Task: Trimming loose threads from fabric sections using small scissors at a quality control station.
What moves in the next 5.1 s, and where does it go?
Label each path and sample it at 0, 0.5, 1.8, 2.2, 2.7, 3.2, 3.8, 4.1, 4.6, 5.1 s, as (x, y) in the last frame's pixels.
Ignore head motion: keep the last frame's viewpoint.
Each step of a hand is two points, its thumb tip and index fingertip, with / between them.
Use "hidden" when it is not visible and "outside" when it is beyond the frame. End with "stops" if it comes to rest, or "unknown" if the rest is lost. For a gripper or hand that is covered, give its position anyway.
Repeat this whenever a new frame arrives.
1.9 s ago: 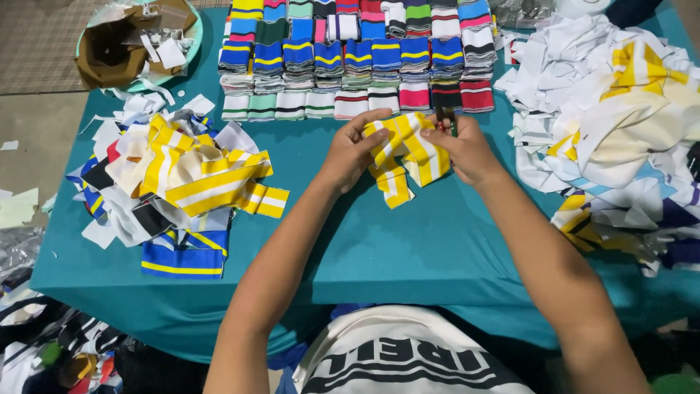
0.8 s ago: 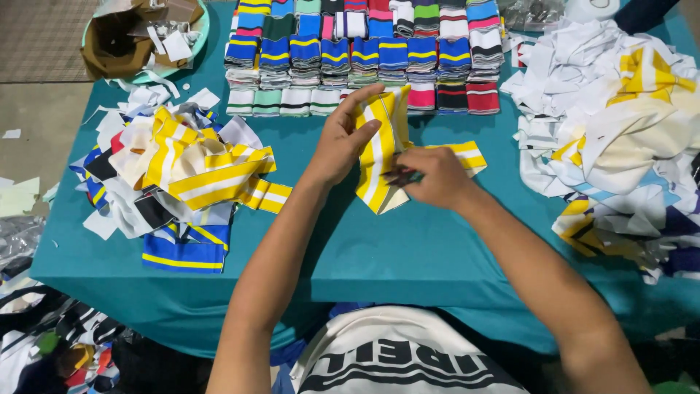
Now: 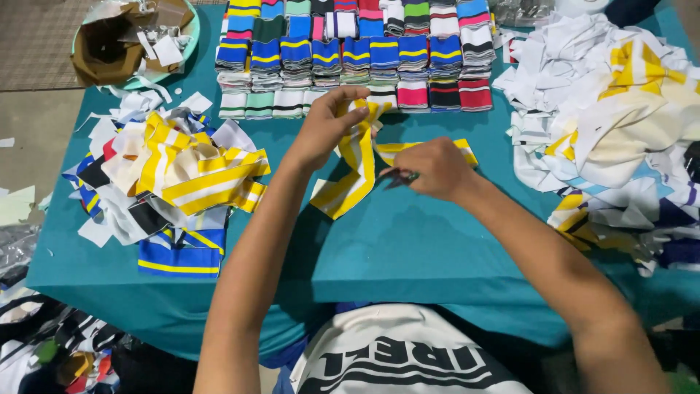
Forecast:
yellow and white striped fabric strip: (363, 153) (386, 145) (408, 143) (399, 149) (401, 151) (398, 147) (394, 151) (395, 151) (385, 144) (387, 146)
small black and red thread snips: (398, 177) (429, 129) (448, 119) (427, 132) (425, 135) (430, 131) (429, 129) (432, 127) (438, 125) (453, 122)
left hand: (370, 110)/(368, 89) (389, 145)/(383, 101) (376, 130)/(394, 150) (391, 143)/(381, 147) (391, 148)/(403, 123) (392, 136)/(372, 160) (397, 150)/(388, 136) (399, 144)/(393, 146) (382, 143)/(350, 119) (384, 134)/(368, 85)
right hand: (386, 170)/(401, 173) (409, 126)/(406, 122) (412, 137)/(419, 149) (397, 151)/(415, 158) (396, 150)/(413, 157) (403, 147)/(419, 150) (399, 138)/(408, 137) (406, 139)/(410, 126) (408, 133)/(408, 119) (443, 110)/(426, 113)

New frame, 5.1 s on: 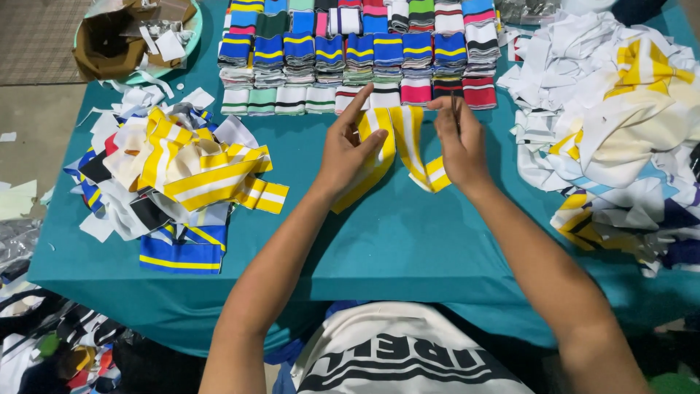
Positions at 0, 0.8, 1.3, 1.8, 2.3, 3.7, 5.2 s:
small black and red thread snips: (456, 118) (407, 146) (409, 143) (412, 143) (412, 142) (419, 139) (419, 136)
left hand: (386, 130)/(371, 80) (395, 143)/(376, 82) (403, 148)/(384, 85) (407, 151)/(385, 86) (409, 154)/(386, 86) (414, 170)/(402, 96) (408, 165)/(399, 91)
right hand: (446, 106)/(429, 109) (410, 126)/(400, 160) (411, 124)/(407, 158) (414, 123)/(407, 147) (415, 124)/(407, 147) (423, 121)/(413, 145) (422, 122)/(409, 144)

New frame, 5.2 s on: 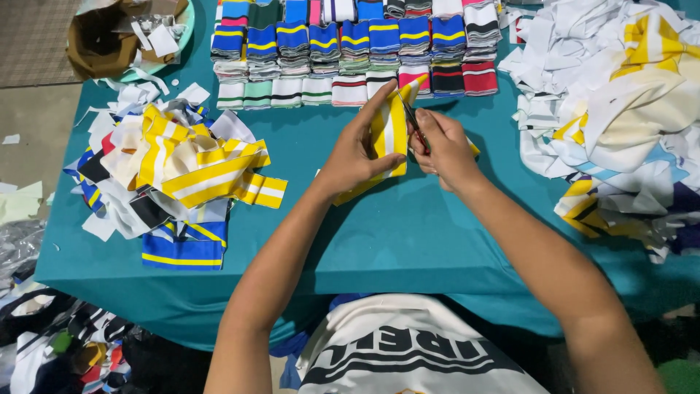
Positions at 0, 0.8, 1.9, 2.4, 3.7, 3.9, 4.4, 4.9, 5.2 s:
small black and red thread snips: (416, 127) (434, 111) (404, 141) (404, 136) (408, 135) (409, 134) stops
left hand: (405, 157)/(393, 81) (387, 132)/(370, 71) (389, 138)/(381, 77) (394, 139)/(380, 78) (402, 148)/(385, 79) (402, 151)/(389, 79) (405, 155)/(393, 82) (408, 165)/(395, 81) (410, 169)/(401, 83)
right hand: (419, 112)/(406, 135) (409, 118)/(417, 122) (405, 122)/(402, 149) (403, 123)/(401, 144) (408, 118)/(402, 140) (409, 118)/(404, 140) (410, 115)/(406, 141) (412, 111)/(410, 145) (411, 109)/(411, 144)

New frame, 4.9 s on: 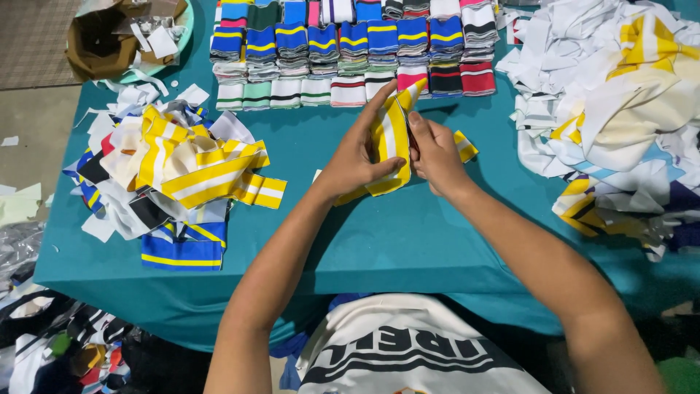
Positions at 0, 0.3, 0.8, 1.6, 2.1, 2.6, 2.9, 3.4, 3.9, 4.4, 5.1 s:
yellow and white striped fabric strip: (392, 131) (394, 133) (395, 134) (387, 131) (385, 130) (388, 140) (394, 136) (376, 129) (377, 129) (379, 112) (382, 143)
small black and red thread snips: (411, 131) (412, 131) (414, 132) (412, 125) (437, 125) (432, 116) (446, 120) (432, 118) (428, 130) (499, 88) (424, 124)
left hand: (407, 165)/(395, 82) (409, 169)/(400, 83) (411, 173)/(402, 84) (401, 147)/(384, 77) (374, 112)/(376, 75) (384, 122)/(374, 77) (378, 133)/(351, 66) (351, 104)/(386, 122) (396, 145)/(388, 126) (324, 95)/(338, 109) (399, 151)/(397, 140)
right hand: (411, 111)/(409, 146) (410, 109)/(410, 145) (413, 109)/(413, 143) (413, 113)/(413, 142) (408, 119)/(406, 112) (407, 129)/(409, 122) (419, 148)/(409, 125) (403, 137)/(394, 124) (398, 150)/(410, 152) (462, 108)/(473, 97) (400, 134)/(400, 132)

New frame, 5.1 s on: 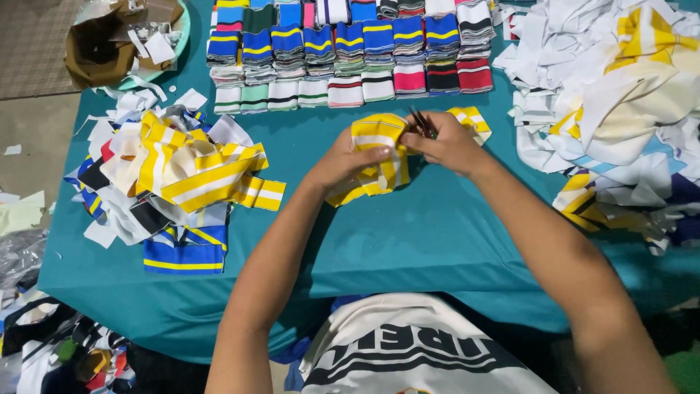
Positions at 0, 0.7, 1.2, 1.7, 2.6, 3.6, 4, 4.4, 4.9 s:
yellow and white striped fabric strip: (381, 144) (377, 145) (371, 136) (371, 126) (374, 124) (374, 126) stops
small black and red thread snips: (422, 125) (420, 140) (416, 107) (394, 138) stops
left hand: (397, 153)/(395, 142) (384, 127)/(375, 121) (369, 110)/(357, 111) (377, 119)/(359, 101) (385, 132)/(358, 102) (385, 132)/(354, 98) (389, 137)/(362, 100) (382, 117)/(347, 78) (381, 123)/(334, 69)
right hand: (399, 135)/(399, 133) (399, 130)/(391, 126) (410, 112)/(399, 113) (401, 121)/(400, 163) (401, 117)/(400, 155) (400, 121)/(403, 156) (400, 119)/(404, 155) (402, 121)/(396, 154) (399, 127)/(395, 145)

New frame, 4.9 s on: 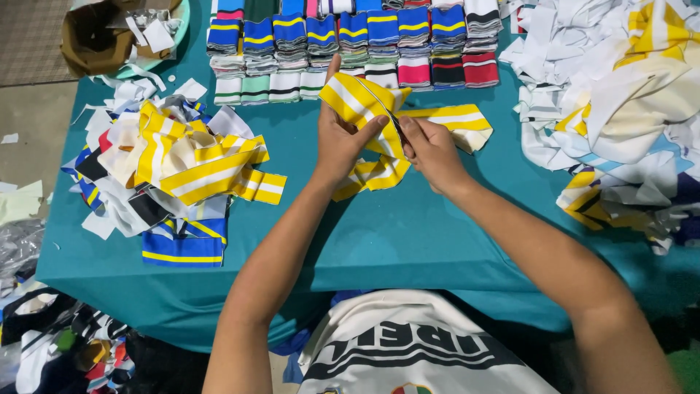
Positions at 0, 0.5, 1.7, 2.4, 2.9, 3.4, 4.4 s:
left hand: (384, 116)/(336, 59) (387, 118)/(330, 58) (395, 127)/(345, 60) (389, 120)/(340, 60) (387, 121)/(335, 60) (391, 125)/(343, 59) (392, 128)/(347, 60)

